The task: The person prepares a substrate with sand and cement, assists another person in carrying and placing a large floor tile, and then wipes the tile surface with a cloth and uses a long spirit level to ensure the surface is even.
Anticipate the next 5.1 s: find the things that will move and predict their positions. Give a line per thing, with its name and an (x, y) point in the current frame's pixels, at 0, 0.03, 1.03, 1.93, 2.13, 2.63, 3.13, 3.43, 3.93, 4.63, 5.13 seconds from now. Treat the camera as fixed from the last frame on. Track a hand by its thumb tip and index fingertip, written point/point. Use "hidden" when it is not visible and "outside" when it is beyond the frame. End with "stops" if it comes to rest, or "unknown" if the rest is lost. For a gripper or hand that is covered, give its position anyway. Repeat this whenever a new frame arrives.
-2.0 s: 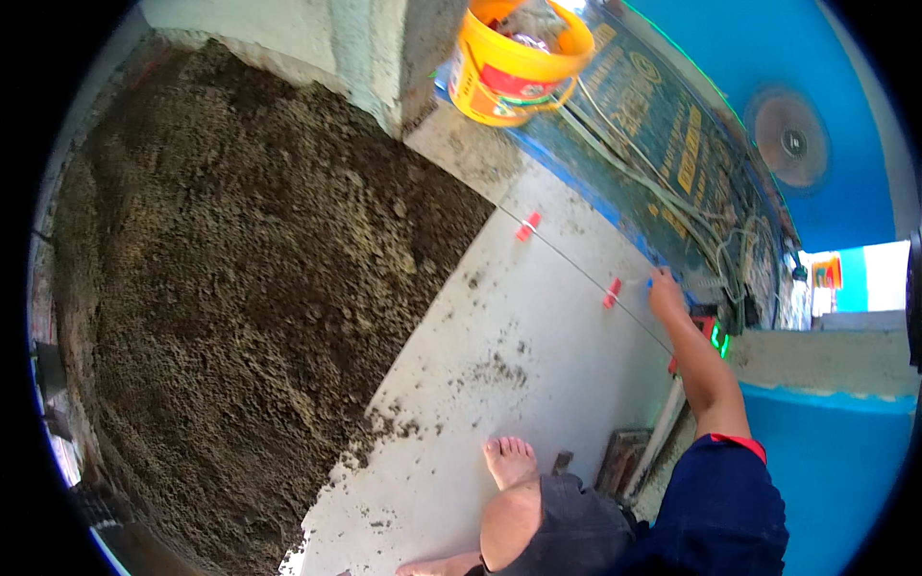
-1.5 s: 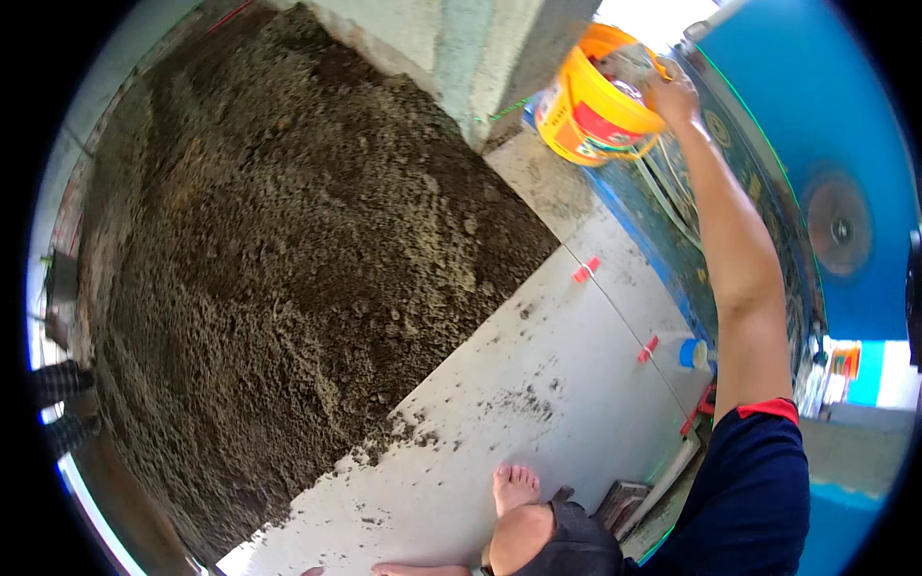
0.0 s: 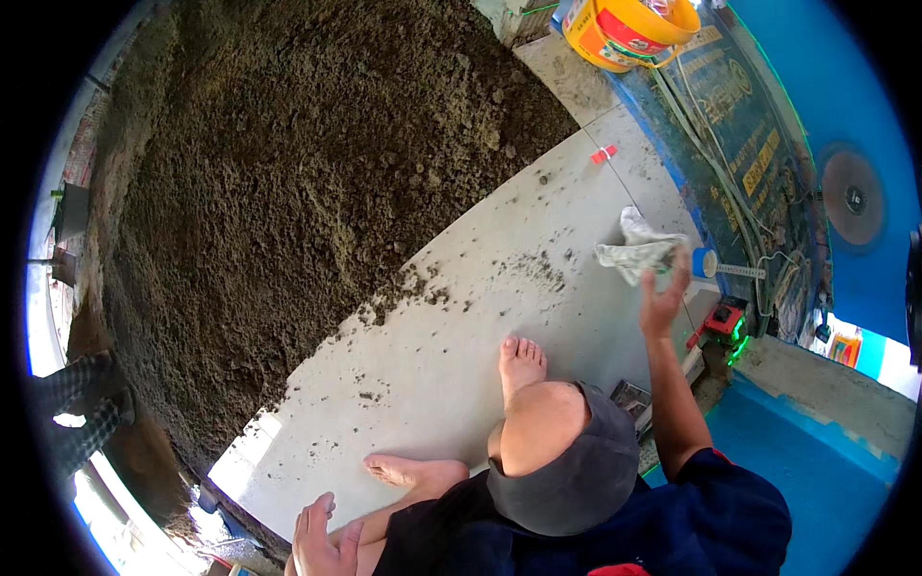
dirty white cloth: (638, 251) (633, 250) (584, 299) (641, 107) (574, 80) (704, 195) (544, 61) (682, 212) (573, 100) (583, 70) (596, 67)
left hand: (352, 526)/(327, 499) (352, 526)/(326, 500) (347, 519)/(323, 496) (337, 488)/(317, 473) (342, 470)/(324, 454) (340, 483)/(322, 468) (340, 461)/(320, 439) (344, 482)/(323, 460) (340, 476)/(321, 457) (346, 488)/(328, 472) (351, 508)/(337, 486)
right hand: (646, 266)/(682, 242) (634, 262)/(669, 237) (562, 303)/(597, 278) (640, 102)/(651, 101) (548, 75)/(550, 66) (699, 171)/(714, 170) (569, 73)/(584, 61) (682, 208)/(696, 202) (567, 100)/(581, 86) (572, 62)/(580, 51) (586, 64)/(589, 48)

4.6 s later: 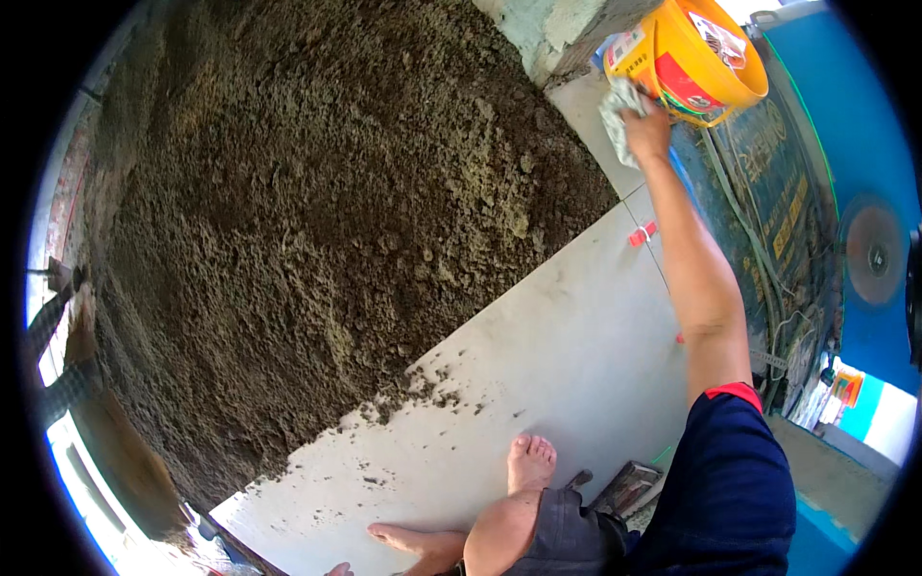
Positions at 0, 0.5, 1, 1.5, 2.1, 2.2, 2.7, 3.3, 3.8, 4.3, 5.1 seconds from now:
dirty white cloth: (622, 115) (636, 120) (624, 145) (577, 242) (466, 351) (412, 335) (460, 416) (446, 492) (253, 399) (289, 437) (374, 511)
left hand: outside/(337, 562) outside outside outside outside outside outside outside outside outside (312, 542)/(311, 552)
right hand: (614, 108)/(623, 94) (633, 116)/(636, 94) (625, 150)/(626, 134) (593, 244)/(602, 222) (465, 363)/(473, 331) (426, 344)/(424, 312) (472, 413)/(450, 424) (461, 500)/(449, 510) (286, 410)/(264, 418) (312, 440)/(300, 447) (384, 512)/(375, 517)

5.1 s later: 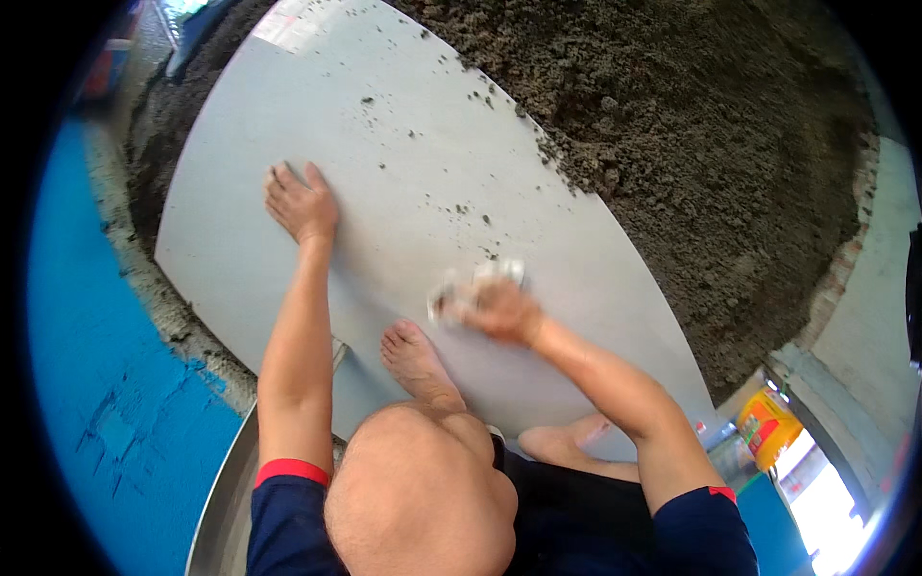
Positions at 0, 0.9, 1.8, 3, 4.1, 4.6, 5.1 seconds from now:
dirty white cloth: (473, 289) (437, 13) (259, 7) outside (192, 177) stops
long aluminium straightedge level: (230, 492) (230, 492) (230, 492) (230, 492) (230, 492) (237, 553) hidden
left hand: (311, 166)/(281, 163) (243, 122)/(230, 121) (218, 161)/(211, 161) (215, 162)/(209, 161) (308, 206)/(286, 205) (311, 454)/(307, 440) outside
right hand: (479, 306)/(458, 291) (522, 54)/(506, 31) (371, 19)/(346, 17) outside (300, 98)/(308, 81) (611, 258)/(604, 247) (571, 254)/(565, 243)

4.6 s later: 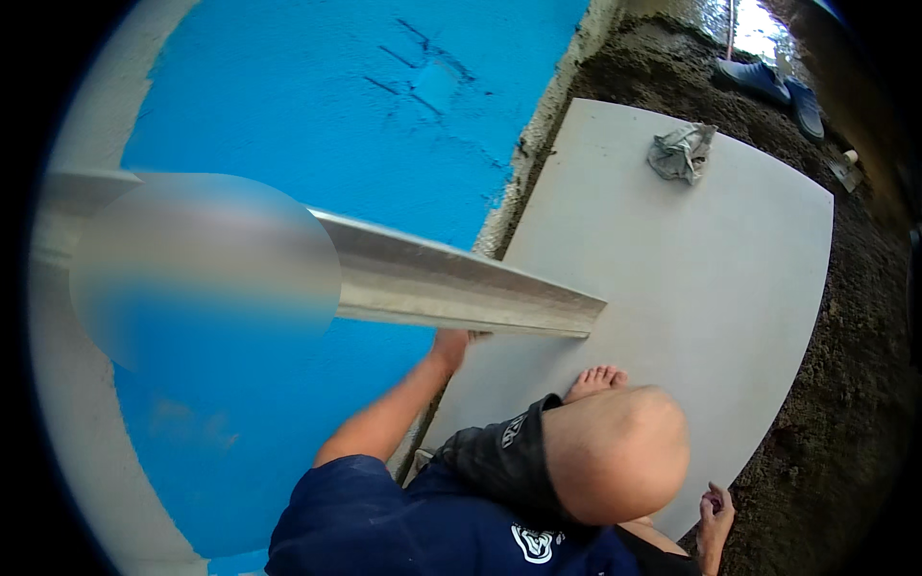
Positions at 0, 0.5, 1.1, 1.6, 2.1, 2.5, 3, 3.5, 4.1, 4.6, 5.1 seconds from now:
long aluminium straightedge level: (367, 274) (229, 218) hidden hidden hidden (778, 527) (694, 553) (700, 563) (641, 573) (715, 570) outside
left hand: (479, 324)/(486, 315) (315, 194)/(365, 225) unknown
right hand: (709, 493)/(711, 486) (714, 468)/(715, 461) (786, 474)/(809, 453) unknown

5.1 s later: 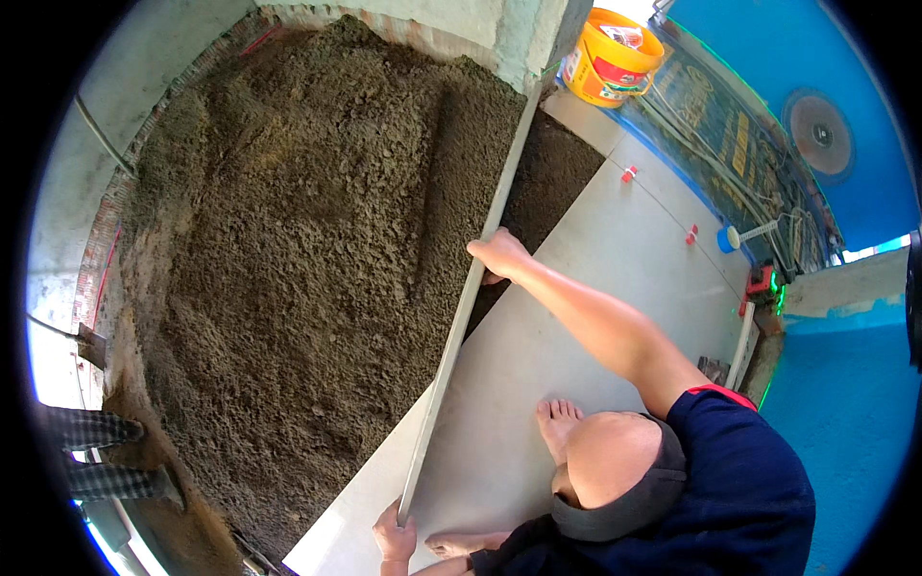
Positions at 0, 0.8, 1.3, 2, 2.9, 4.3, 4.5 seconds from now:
long aluminium straightedge level: (473, 288) (512, 310) (525, 316) (539, 290) (412, 336) (439, 318) (431, 291)
left hand: (412, 521)/(401, 501) (413, 532)/(406, 511) (400, 528)/(400, 513) (430, 500)/(427, 478) (409, 549)/(393, 536) (416, 528)/(405, 503) (413, 519)/(404, 489)
right hand: (472, 246)/(492, 245) (516, 283)/(519, 292) (526, 291)/(527, 295) (556, 240)/(558, 253) (406, 298)/(425, 286) (437, 284)/(465, 261) (429, 259)/(460, 230)

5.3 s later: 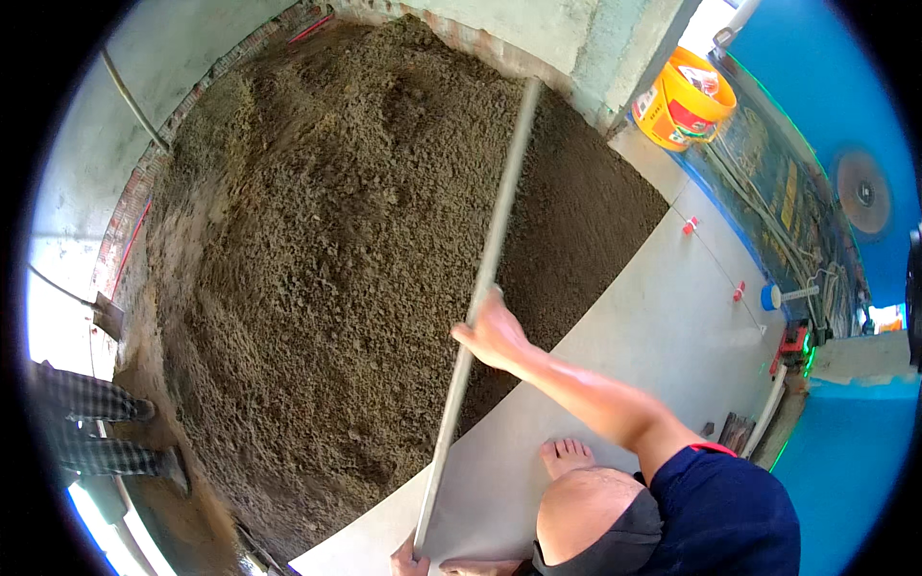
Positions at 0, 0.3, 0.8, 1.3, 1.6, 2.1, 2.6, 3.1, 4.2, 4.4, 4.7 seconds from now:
long aluminium straightedge level: (480, 302) (512, 308) (466, 290) (437, 287) (449, 277) (486, 316) (552, 369) (518, 337) (525, 313) (513, 305) (475, 303)
left hand: (424, 551)/(415, 533) (429, 544)/(424, 525) (450, 518)/(439, 495) (483, 502)/(463, 479) (483, 483)/(467, 458) (457, 535)/(444, 504) (431, 567)/(432, 547) (415, 546)/(407, 529) (443, 553)/(436, 546) (450, 543)/(440, 541) (474, 528)/(460, 522)
right hand: (460, 325)/(493, 288) (499, 313)/(539, 281) (458, 246)/(493, 216) (422, 236)/(442, 194) (440, 209)/(460, 173) (483, 279)/(518, 242) (539, 380)/(567, 346) (507, 337)/(545, 303) (507, 332)/(551, 291) (498, 311)/(541, 268) (466, 272)/(499, 224)

